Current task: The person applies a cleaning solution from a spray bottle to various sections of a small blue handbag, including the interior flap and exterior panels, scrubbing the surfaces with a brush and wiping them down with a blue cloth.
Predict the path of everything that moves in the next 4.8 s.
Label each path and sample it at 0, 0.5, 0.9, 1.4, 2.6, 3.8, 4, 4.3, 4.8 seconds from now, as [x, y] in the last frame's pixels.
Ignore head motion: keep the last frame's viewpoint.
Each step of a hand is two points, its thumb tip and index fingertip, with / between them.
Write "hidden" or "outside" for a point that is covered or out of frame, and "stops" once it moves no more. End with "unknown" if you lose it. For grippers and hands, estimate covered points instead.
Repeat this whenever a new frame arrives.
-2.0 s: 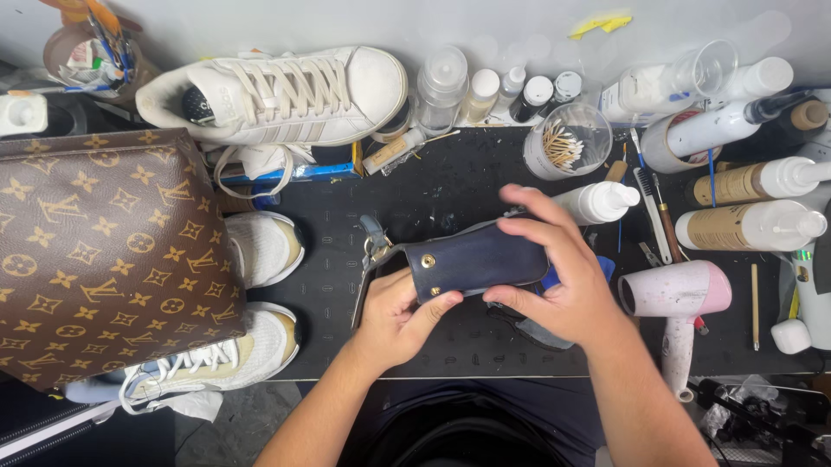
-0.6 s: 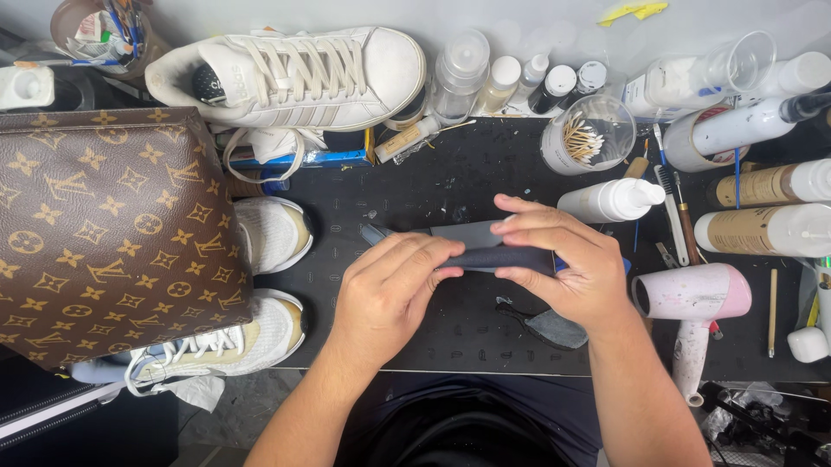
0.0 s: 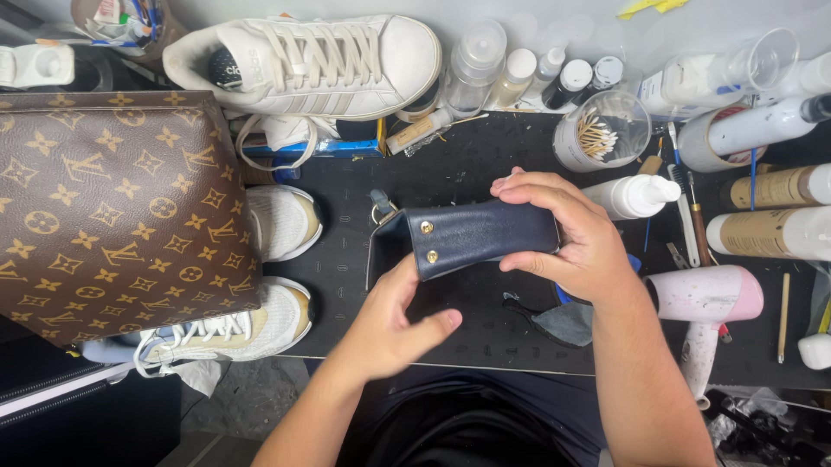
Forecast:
small blue handbag: [467, 237] [476, 244] [473, 222] [472, 210] [461, 221] [457, 218] [455, 222] [462, 222] [463, 222]
white foam pump bottle: [628, 197] [628, 197] [625, 190] [534, 282] [638, 168] [640, 183] stops
white and blue toothbrush: hidden hidden [566, 229] [566, 229] [566, 229] [566, 236] [590, 260] [498, 283] [547, 247]
left hand: [455, 318]/[460, 249] [395, 226]/[453, 227] [358, 224]/[464, 217] [370, 247]/[469, 207] [353, 247]/[447, 217] [368, 260]/[437, 216] [379, 272]/[443, 219] [395, 277]/[455, 221] [382, 271]/[456, 217]
right hand: [497, 271]/[502, 199] [507, 289]/[526, 209] [599, 204]/[674, 165] [525, 303]/[500, 237] [590, 185]/[718, 102] [564, 243]/[572, 236] [592, 268]/[595, 251] [515, 300]/[515, 278] [549, 241]/[555, 229]

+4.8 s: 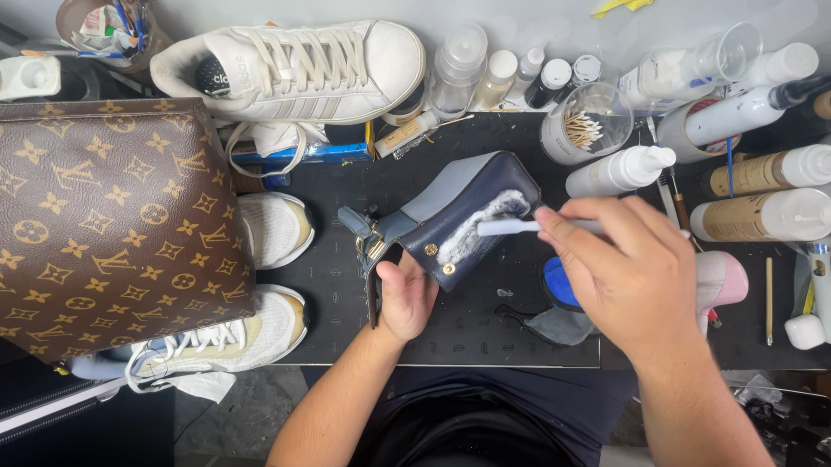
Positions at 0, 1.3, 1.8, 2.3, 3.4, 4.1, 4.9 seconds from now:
small blue handbag: [454, 218] [450, 200] [437, 201] [440, 214] [435, 228] stops
white and blue toothbrush: [532, 227] [476, 270] [492, 235] [500, 246] [542, 226] [497, 267] [548, 242]
left hand: [378, 269]/[447, 215] [350, 262]/[439, 203] [348, 266]/[429, 204] [375, 294]/[435, 222] [470, 337]/[479, 236] [464, 332]/[486, 229] [482, 349]/[487, 244]
right hand: [536, 228]/[541, 216] [481, 282]/[486, 266] [494, 244]/[501, 244] [507, 262]/[519, 258] [535, 246]/[543, 233] [500, 289]/[505, 266] [540, 265]/[552, 259]

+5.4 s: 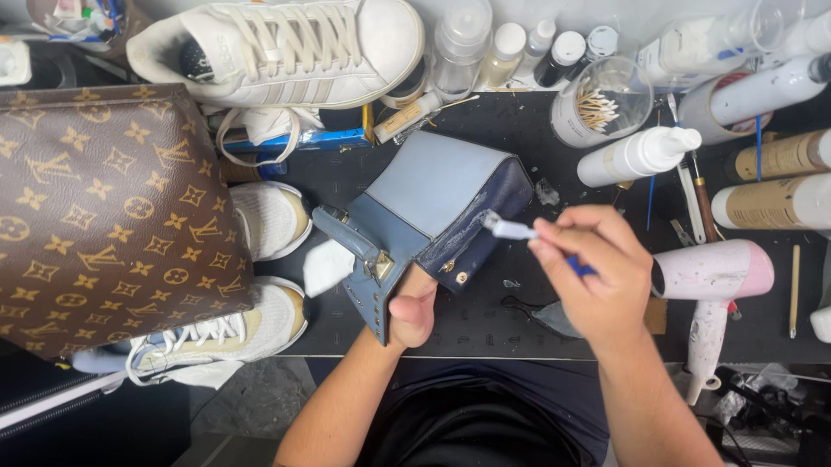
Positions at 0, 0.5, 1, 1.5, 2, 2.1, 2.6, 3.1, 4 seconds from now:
small blue handbag: [432, 221] [432, 220] [428, 216] [431, 219] [422, 227] [422, 228] [444, 232] [436, 229] [464, 200]
white and blue toothbrush: [535, 235] [475, 273] [503, 234] [525, 222] [559, 216] [570, 228] [570, 228] [570, 228] hidden
blue and grey cloth: [561, 311] [561, 311] [561, 311] [561, 311] [561, 311] [561, 311] [605, 292] [476, 268] [538, 198]
left hand: [395, 304]/[466, 227] [370, 297]/[459, 223] [364, 306]/[452, 221] [373, 317]/[457, 227] [318, 293]/[399, 218] [313, 295]/[404, 219] [401, 323]/[473, 227] [458, 371]/[507, 282] [443, 253]/[448, 202]
right hand: [535, 238]/[541, 217] [493, 275]/[495, 262] [511, 227]/[515, 229] [525, 228]/[534, 219] [561, 229]/[567, 208] [568, 275]/[598, 230] [625, 286]/[639, 254] [476, 279]/[469, 245] [494, 247]/[542, 132]

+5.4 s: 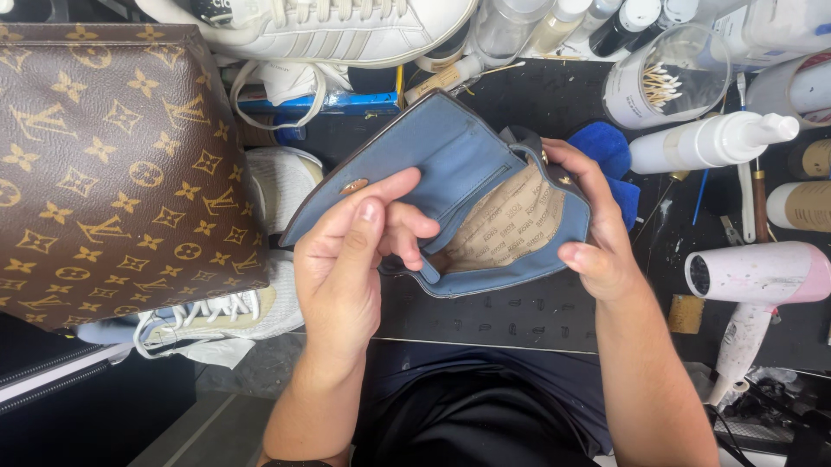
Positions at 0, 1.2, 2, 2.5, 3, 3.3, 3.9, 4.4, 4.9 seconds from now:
small blue handbag: [467, 201] [449, 193] [487, 181] [494, 176] [494, 179] [475, 192] [482, 188] stops
left hand: [368, 205]/[405, 177] [441, 195]/[447, 179] [488, 190]/[479, 187] [515, 247]/[491, 202] [509, 213]/[500, 199] [460, 166]/[449, 173] [487, 196]/[471, 194] [480, 186]/[461, 184] [540, 266]/[540, 170]
right hand: [568, 250]/[544, 150] [519, 247]/[537, 149] [524, 203]/[538, 188] [573, 186]/[575, 187] [502, 226]/[534, 196] [504, 261]/[525, 251] [516, 207]/[533, 191] [581, 182]/[564, 187] [574, 193]/[560, 201]

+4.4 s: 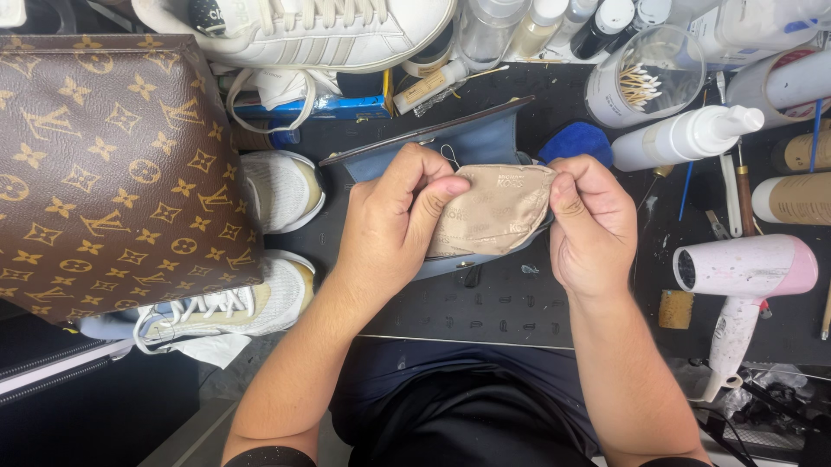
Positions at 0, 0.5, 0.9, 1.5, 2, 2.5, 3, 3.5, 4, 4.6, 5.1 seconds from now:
small blue handbag: [465, 188] [464, 181] [467, 186] [454, 212] [444, 210] [417, 224] [442, 227] [446, 228] [471, 234] [412, 227] [395, 208]
blue and grey cloth: [578, 145] [578, 145] [578, 145] [578, 145] [578, 145] [578, 145] [578, 145] [578, 145] [578, 145] [592, 178] [613, 245]
left hand: [462, 181]/[445, 180] [517, 256]/[512, 162] [447, 178]/[462, 186] [485, 235]/[507, 214] [495, 223]/[514, 195] [472, 249]/[495, 216] [459, 239]/[478, 227] [384, 225]/[354, 172] [396, 261]/[398, 196] [324, 227]/[339, 229] [345, 267]/[381, 255]
right hand: [563, 178]/[546, 183] [555, 188]/[543, 197] [535, 206]/[527, 205] [503, 267]/[508, 223] [482, 285]/[493, 259] [460, 297]/[469, 275] [486, 255]/[509, 172] [497, 235]/[519, 194] [486, 228]/[512, 111] [539, 213]/[530, 171] [641, 282]/[629, 275]

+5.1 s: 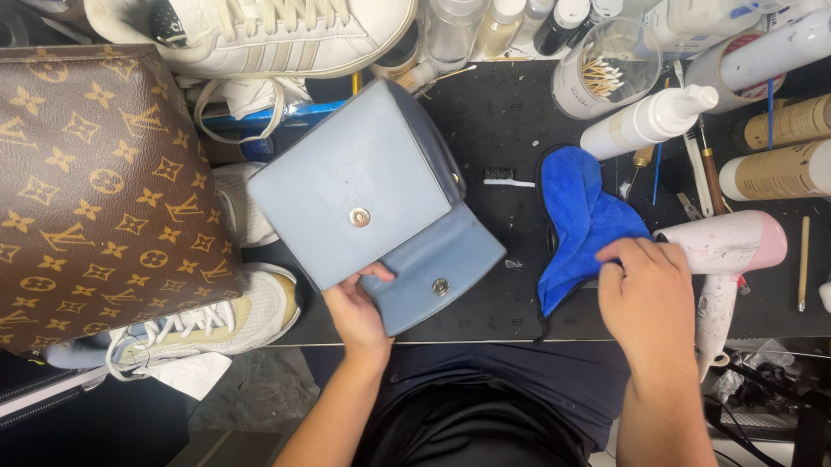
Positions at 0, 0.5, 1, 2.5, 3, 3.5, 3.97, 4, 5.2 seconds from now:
small blue handbag: [374, 210] [386, 191] [401, 198] [394, 205] [401, 207] stops
white foam pump bottle: [645, 122] [645, 122] [645, 122] [645, 122] [645, 122] [646, 119] [531, 214] [517, 231] [511, 187]
white and blue toothbrush: [514, 182] hidden hidden [535, 174] [549, 175] [562, 248] stops
blue and grey cloth: [582, 223] [610, 218] stops
left hand: [327, 271]/[363, 257] [422, 271]/[420, 249] [453, 286]/[445, 240] [449, 162]/[453, 144] [507, 314]/[501, 251] [481, 303]/[500, 271] [483, 320]/[488, 279] [483, 320]/[489, 280] [474, 318]/[491, 282]
right hand: [615, 261]/[603, 256] [476, 234]/[511, 173] [494, 225]/[521, 167] [526, 193]/[519, 191] [540, 200]/[541, 197] [604, 152]/[693, 108] [531, 247]/[532, 182] [516, 258]/[498, 196] [514, 217]/[478, 165]

